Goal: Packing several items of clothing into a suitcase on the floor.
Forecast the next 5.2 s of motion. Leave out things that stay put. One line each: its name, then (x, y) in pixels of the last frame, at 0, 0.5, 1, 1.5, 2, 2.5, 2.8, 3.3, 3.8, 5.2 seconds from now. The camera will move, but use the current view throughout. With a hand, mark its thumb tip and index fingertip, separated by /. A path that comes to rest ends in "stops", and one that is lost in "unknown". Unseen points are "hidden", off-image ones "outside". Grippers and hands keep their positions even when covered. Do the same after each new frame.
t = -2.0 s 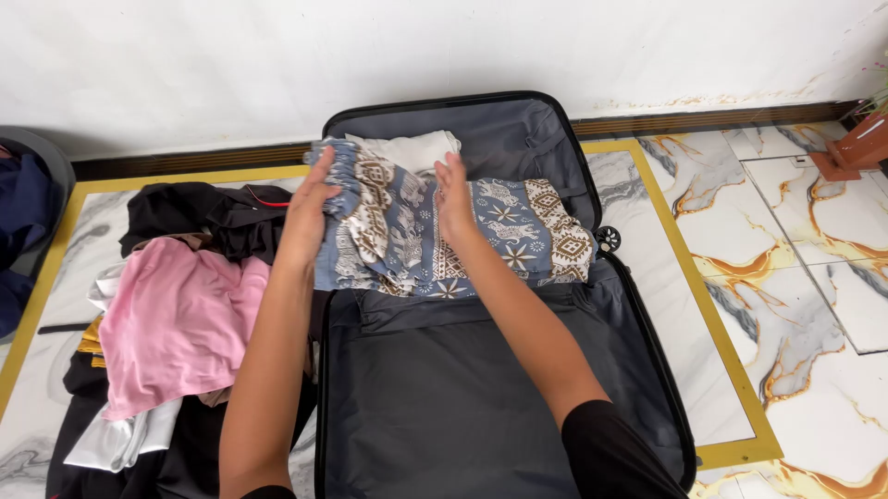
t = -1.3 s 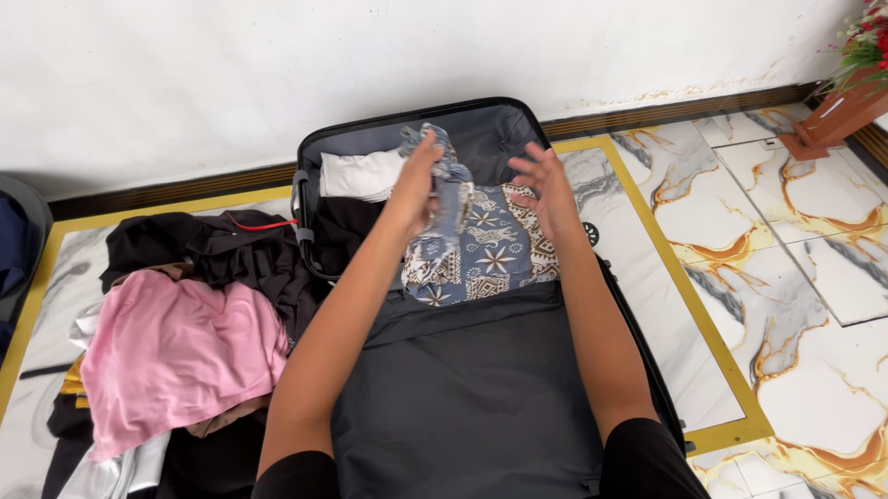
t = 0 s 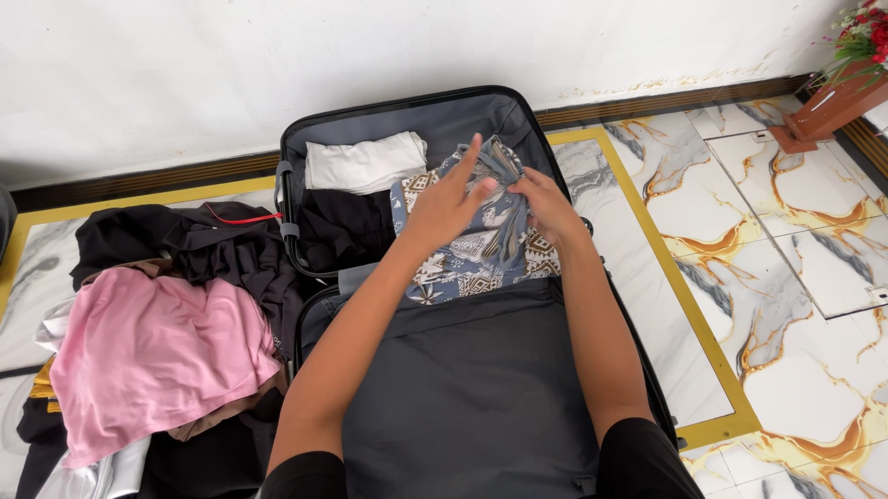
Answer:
blue elephant-print garment: (475, 236) (473, 242) (471, 233) (475, 237) (474, 237) (470, 234) (468, 234) (463, 239) (461, 240) (402, 233)
left hand: (494, 183)/(475, 136) (466, 222)/(457, 203) (460, 213)/(452, 196) (452, 206)/(445, 189) (469, 245)/(466, 204) (405, 201)/(401, 209) (407, 206)/(392, 207) (413, 212)/(394, 203) (419, 217)/(412, 203) (436, 283)/(439, 257)
right hand: (510, 186)/(501, 175) (516, 191)/(517, 173) (533, 185)/(534, 167) (507, 193)/(516, 165) (525, 198)/(525, 168) (526, 195)/(527, 162) (525, 194)/(527, 169) (507, 194)/(523, 172) (500, 209)/(515, 184) (452, 221)/(461, 191)

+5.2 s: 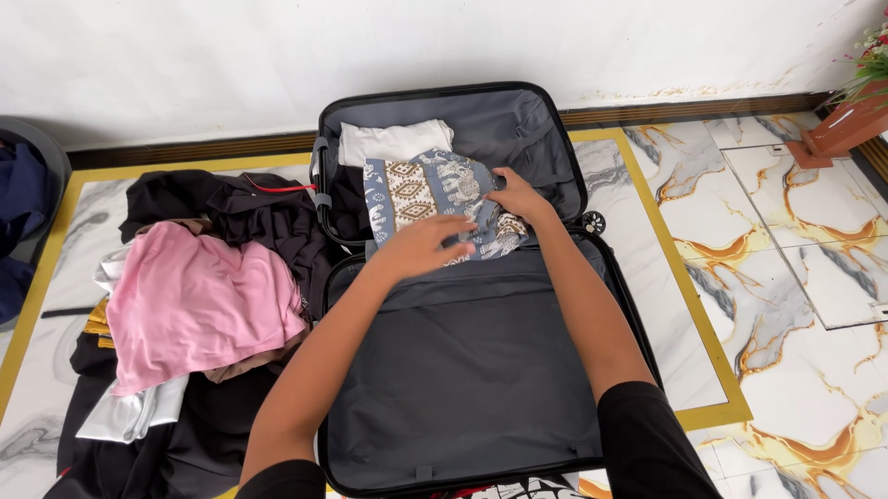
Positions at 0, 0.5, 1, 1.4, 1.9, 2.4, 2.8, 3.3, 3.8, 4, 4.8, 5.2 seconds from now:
left hand: (471, 250)/(474, 227) (470, 258)/(467, 218) (410, 208)/(395, 181) (391, 190)/(369, 195) (387, 167)/(388, 164) (388, 182)/(369, 170) (389, 187)/(392, 180) (388, 181)/(385, 161) (397, 197)/(382, 169) (394, 196)/(377, 168) (393, 190)/(373, 164) (390, 186)/(372, 160)
right hand: (483, 199)/(493, 172) (478, 206)/(476, 194) (470, 203)/(476, 178) (477, 190)/(504, 171) (481, 181)/(490, 183) (481, 184)/(497, 166) (476, 186)/(492, 167) (473, 191)/(497, 175) (463, 180)/(463, 153) (426, 260)/(423, 229) (432, 121)/(440, 116) (419, 149)/(426, 148)

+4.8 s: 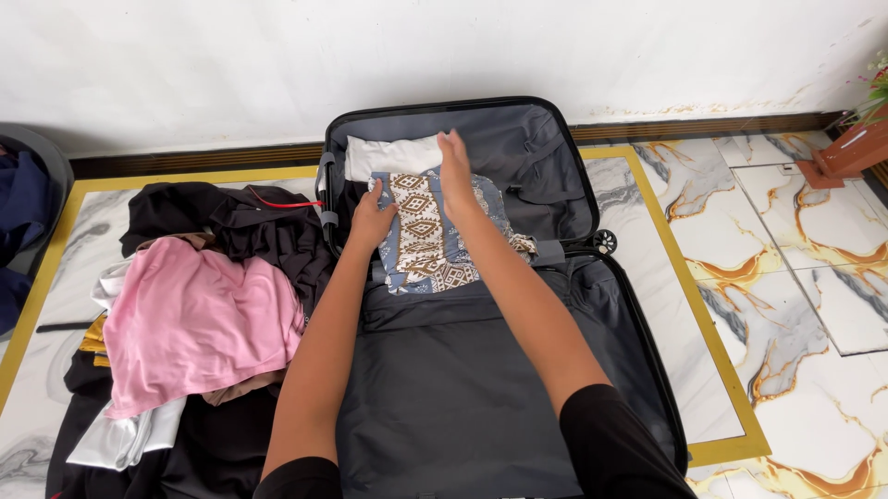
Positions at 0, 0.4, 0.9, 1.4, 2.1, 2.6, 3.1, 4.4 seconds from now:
blue elephant-print garment: (444, 231) (445, 234) (446, 227) (445, 233) (445, 224) (483, 227) stops
left hand: (398, 204)/(378, 177) (395, 200)/(377, 174) (394, 194)/(377, 172) (397, 194)/(380, 172) (414, 163)/(405, 149) (483, 155)/(460, 144) (508, 184)/(486, 149) (474, 185)/(471, 171)
right hand: (439, 137)/(447, 131) (425, 164)/(432, 163) (432, 263)/(439, 234) (435, 180)/(446, 173) (473, 189)/(468, 171) (500, 189)/(486, 199) (511, 232)/(496, 206) (499, 225)/(503, 219)

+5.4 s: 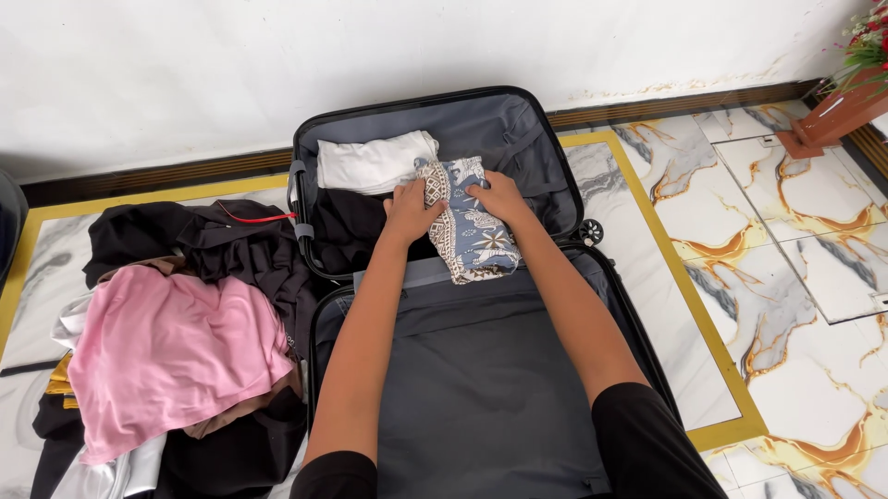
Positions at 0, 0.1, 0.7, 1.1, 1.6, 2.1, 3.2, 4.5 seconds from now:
blue elephant-print garment: (466, 220) (465, 217) (464, 206) (488, 177) (487, 186) (496, 166) (498, 180) (503, 183)
left hand: (447, 208)/(426, 190) (445, 201)/(427, 184) (439, 178)/(430, 169) (484, 216)/(456, 149) (496, 207)/(472, 163) (498, 221)/(491, 177) (495, 217)/(494, 220) (393, 182)/(373, 154)
right hand: (467, 188)/(470, 183) (466, 185)/(472, 177) (468, 171)/(468, 154) (505, 140)/(514, 112) (485, 169)/(502, 142) (506, 142)/(519, 99) (502, 144)/(513, 111) (478, 169)/(492, 136)

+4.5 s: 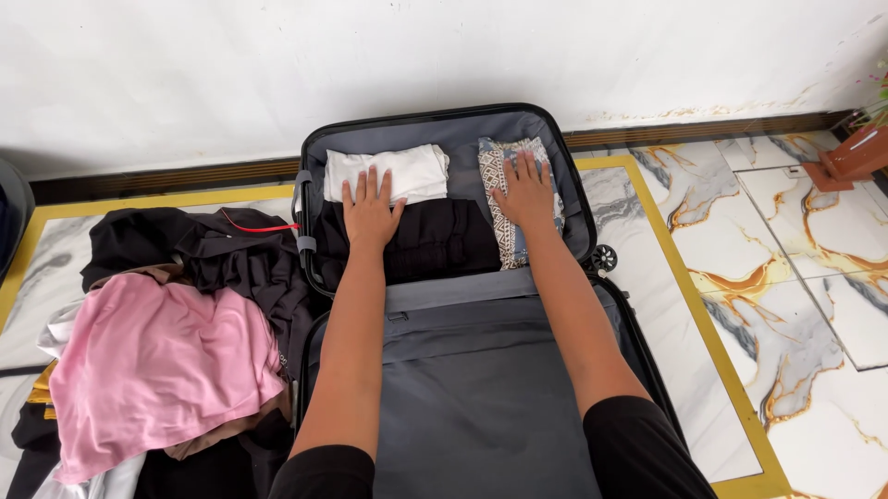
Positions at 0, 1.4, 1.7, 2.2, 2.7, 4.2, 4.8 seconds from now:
left hand: (404, 198)/(386, 170) (384, 197)/(360, 175) (385, 198)/(361, 175) (383, 199)/(362, 176) (381, 200)/(362, 179) (76, 320)/(74, 286) (6, 400)/outside
right hand: (492, 189)/(507, 156) (495, 179)/(509, 147) (495, 193)/(511, 163) (501, 188)/(512, 161) (501, 188)/(511, 161) (243, 238)/(244, 191) (104, 338)/(94, 301)

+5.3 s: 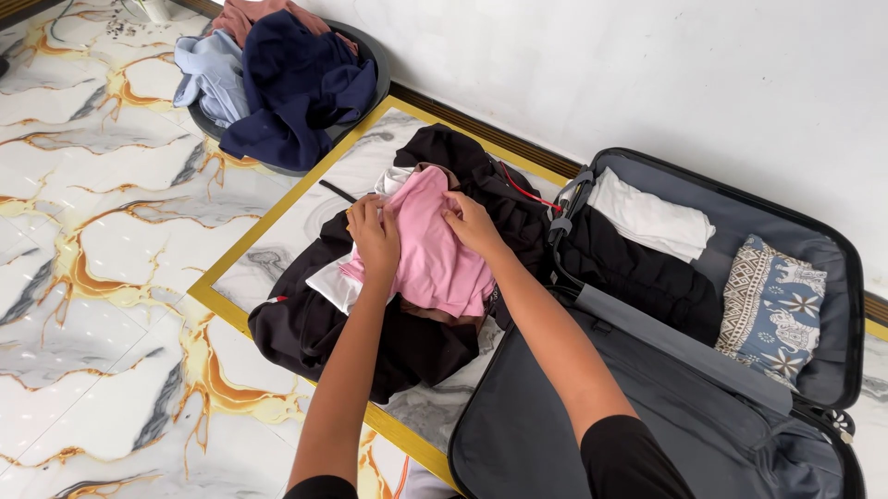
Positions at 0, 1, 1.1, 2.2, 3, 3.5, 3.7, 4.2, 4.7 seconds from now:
pink shirt: (427, 247) (615, 233) (644, 236) (704, 304) (686, 310) (743, 285) (735, 281) (685, 323) (716, 310)
left hand: (388, 205)/(383, 205) (648, 187)/(657, 166) (674, 200)/(685, 176) (668, 212)/(666, 209) (661, 276)/(664, 265) (666, 169)/(678, 170) (646, 179)/(656, 181) (632, 275)/(634, 248) (616, 216)/(626, 213)
right hand: (442, 211)/(443, 192) (650, 195)/(648, 186) (683, 201)/(686, 198) (841, 306)/(858, 296) (830, 360)/(828, 341) outside outside (801, 369)/(793, 349) outside

